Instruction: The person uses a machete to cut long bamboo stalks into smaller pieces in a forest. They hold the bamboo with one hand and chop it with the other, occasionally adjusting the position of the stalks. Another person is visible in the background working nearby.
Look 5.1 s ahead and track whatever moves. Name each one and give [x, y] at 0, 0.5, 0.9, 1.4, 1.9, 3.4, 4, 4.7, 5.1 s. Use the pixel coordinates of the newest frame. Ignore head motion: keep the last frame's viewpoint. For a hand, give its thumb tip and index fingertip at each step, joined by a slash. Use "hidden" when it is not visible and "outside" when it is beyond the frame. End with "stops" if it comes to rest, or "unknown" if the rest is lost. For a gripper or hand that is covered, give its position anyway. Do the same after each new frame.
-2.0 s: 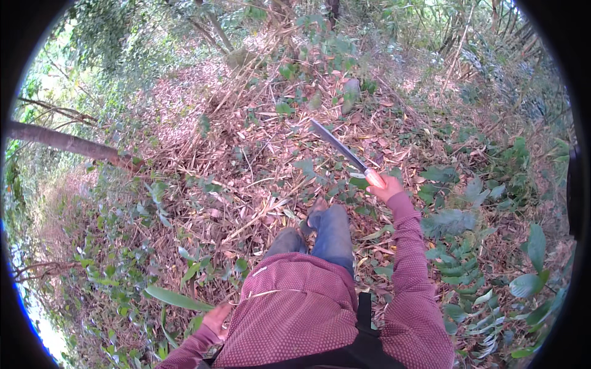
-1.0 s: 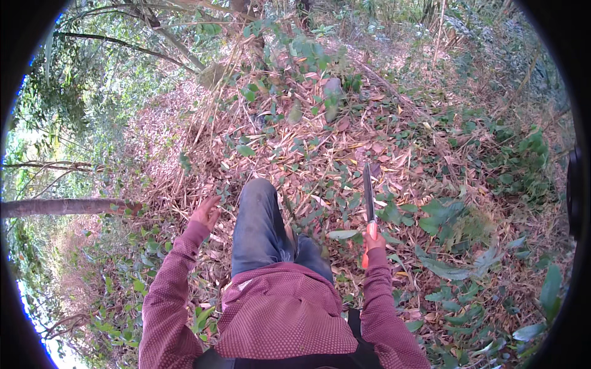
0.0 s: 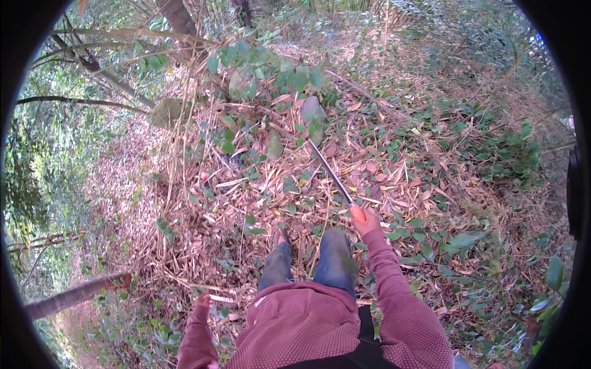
machete with orange handle: [338, 184] [344, 177] [368, 116] [353, 101] [293, 140] [274, 80] [181, 18] [172, 22] [176, 15]
long thick bamboo stalk: [129, 34] [129, 34] [129, 34] [129, 34] [129, 34] [129, 34] [129, 34] [146, 35] [158, 31]
left hand: [208, 294]/[208, 292] [198, 233]/[199, 230] [210, 178]/[210, 175] [209, 201]/[210, 200] [191, 226]/[191, 225] [181, 194]/[183, 194] [111, 83]/[110, 81] [123, 28]/[120, 32] [139, 23]/[137, 25]
right hand: [351, 220]/[359, 212] [345, 204]/[350, 202] [370, 122]/[365, 132] [347, 111]/[348, 115] [307, 162]/[313, 158] [272, 87]/[275, 92] [183, 38]/[186, 33] [180, 37]/[183, 34] [185, 33]/[187, 27]

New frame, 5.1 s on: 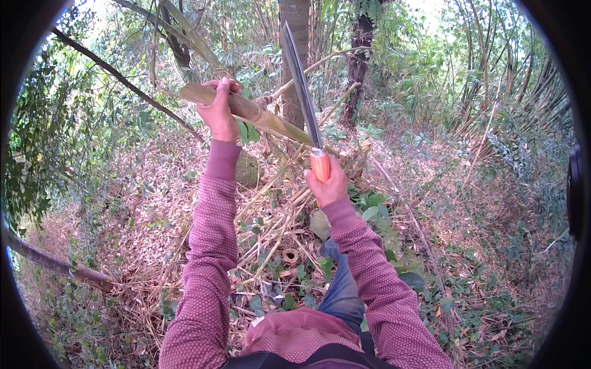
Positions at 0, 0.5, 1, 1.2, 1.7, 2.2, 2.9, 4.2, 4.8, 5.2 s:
machete with orange handle: [307, 111] [287, 116] outside [312, 143] [319, 101] [318, 178] [304, 199] [257, 240] [221, 198] [262, 259]
long thick bamboo stalk: [259, 117] [268, 124] [276, 126] [273, 118] [228, 155] [157, 188] [153, 192] [190, 243] [186, 259] [198, 281]
left hand: [225, 79]/[221, 81] [241, 94]/[234, 99] [242, 91]/[238, 98] [243, 96]/[237, 101] [155, 134]/[156, 134] [34, 218]/[38, 217] [40, 218]/[44, 221] [88, 279]/[94, 279] [100, 299]/[103, 300] [117, 308]/[125, 306]
right hand: [308, 172]/[318, 156] [303, 165]/[310, 155] [345, 23]/[357, 16] [304, 140]/[310, 122] [317, 153]/[320, 138] [336, 226]/[338, 211] [350, 206]/[348, 196] [252, 272]/[259, 267] [228, 227]/[225, 215] [281, 287]/[284, 275]

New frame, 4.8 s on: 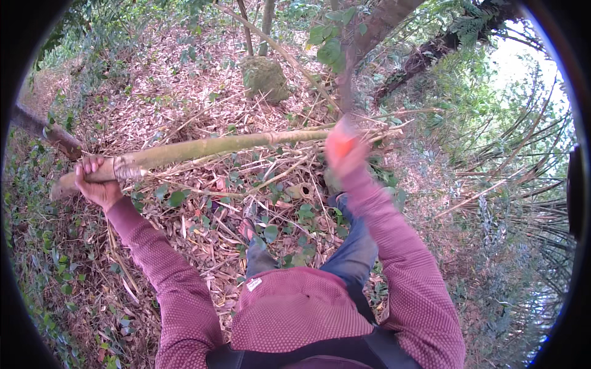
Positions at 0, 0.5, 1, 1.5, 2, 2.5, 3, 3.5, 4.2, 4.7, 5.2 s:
machete with orange handle: [345, 106] [294, 182] [224, 159] [164, 83] outside [284, 203] [348, 188] [360, 181] [360, 172] [418, 162] [423, 191]
long thick bamboo stalk: [212, 147] [205, 177] [206, 213] [206, 200] [212, 173] [357, 165] [366, 157] [371, 154] [360, 169] [333, 145] [287, 103]
short cut bamboo piece: hidden hidden hidden hidden hidden [93, 186] [177, 263] [173, 261] [211, 254] stops
left hand: [78, 171]/[82, 172] [95, 188]/[108, 186] [127, 246]/[126, 246] [109, 239]/[114, 235] [78, 215]/[80, 212] [62, 168]/[60, 161] [222, 250]/[217, 242] [218, 265]/[214, 253] [353, 211]/[362, 194] [384, 165]/[383, 133] unknown
right hand: [334, 138]/[335, 125] [302, 220]/[308, 209] [252, 176]/[252, 172] [203, 132]/[196, 111] [394, 43]/[400, 15] [298, 236]/[301, 226] [352, 200]/[355, 199] [361, 191]/[364, 192] [362, 190]/[357, 187] [412, 190]/[405, 177] [398, 237]/[403, 224]

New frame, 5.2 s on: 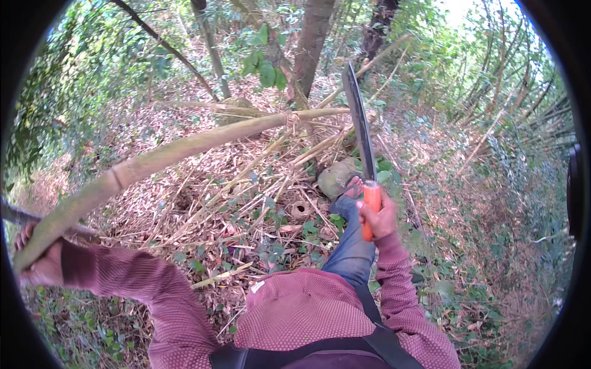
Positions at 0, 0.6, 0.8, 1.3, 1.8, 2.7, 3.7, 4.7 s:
machete with orange handle: [365, 152] [288, 119] outside [278, 229] [285, 191] [340, 175] [263, 182] [285, 156]
long thick bamboo stalk: [189, 148] [196, 172] [195, 171] [304, 171] [298, 184] [319, 152] [275, 160] [155, 183]
short cut bamboo piece: hidden hidden hidden [169, 222] [162, 286] [213, 287] [208, 288] [208, 288]
right hand: [359, 206]/[363, 192] [302, 190]/[308, 167] [354, 74]/outside [287, 243]/[290, 234] [310, 223]/[311, 212] [341, 180]/[348, 182] [278, 208]/[275, 203] [299, 210]/[309, 192]

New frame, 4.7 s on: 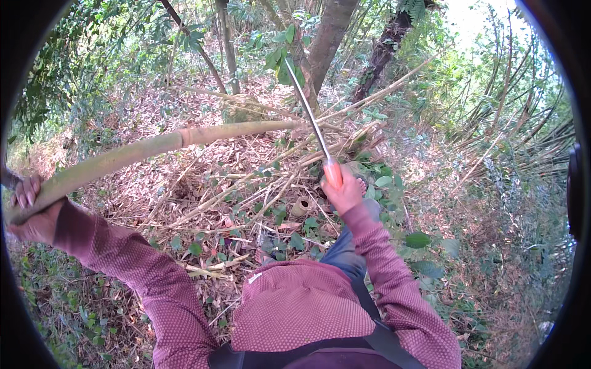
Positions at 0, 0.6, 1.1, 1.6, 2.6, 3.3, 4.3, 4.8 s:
machete with orange handle: [317, 131] [317, 150] [302, 121] [248, 125] [67, 240] [170, 209] [287, 195] [321, 93]
long thick bamboo stalk: [185, 137] [171, 123] [172, 187] [192, 260] [221, 312] [195, 293] [172, 202] [187, 211]
right hand: [325, 182]/[334, 168] [321, 191]/[319, 185] [301, 152]/[305, 150] [285, 162]/[282, 151] [66, 254]/[72, 254] [194, 225]/[196, 219] [307, 236]/[305, 224] [302, 180]/[303, 173]

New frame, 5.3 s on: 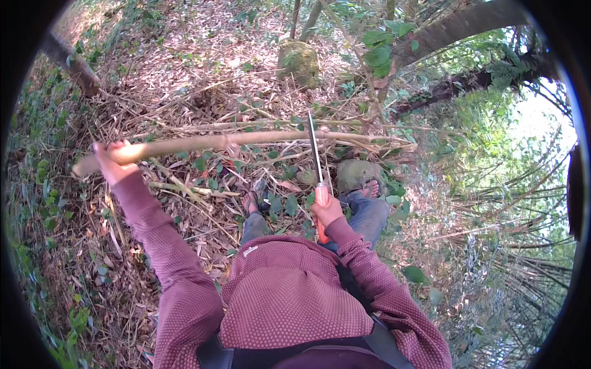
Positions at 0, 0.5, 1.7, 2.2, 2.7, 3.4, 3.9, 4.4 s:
machete with orange handle: [319, 175] [327, 135] [314, 194] [356, 194] [416, 179] [429, 188] [426, 170] [470, 148]
long thick bamboo stalk: [235, 139] [220, 134] [334, 149] stops
long thin bamboo stalk: [354, 48] [354, 48] [354, 48] [354, 48] [354, 48] [390, 77] [334, 46] [396, 23]
left hand: [95, 142]/[106, 147] [77, 161]/[83, 168] [117, 180]/[123, 176] [222, 148]/[215, 141] [349, 75]/[344, 71] [393, 64]/[395, 74] outside/[421, 28] outside/[459, 20]
right hand: [313, 207]/[314, 202] [332, 176]/[338, 167] [315, 211]/[316, 212] [348, 216]/[349, 214] [400, 198]/[400, 194] [414, 201]/[412, 198] [407, 192]/[410, 189] [437, 171]/[442, 169]

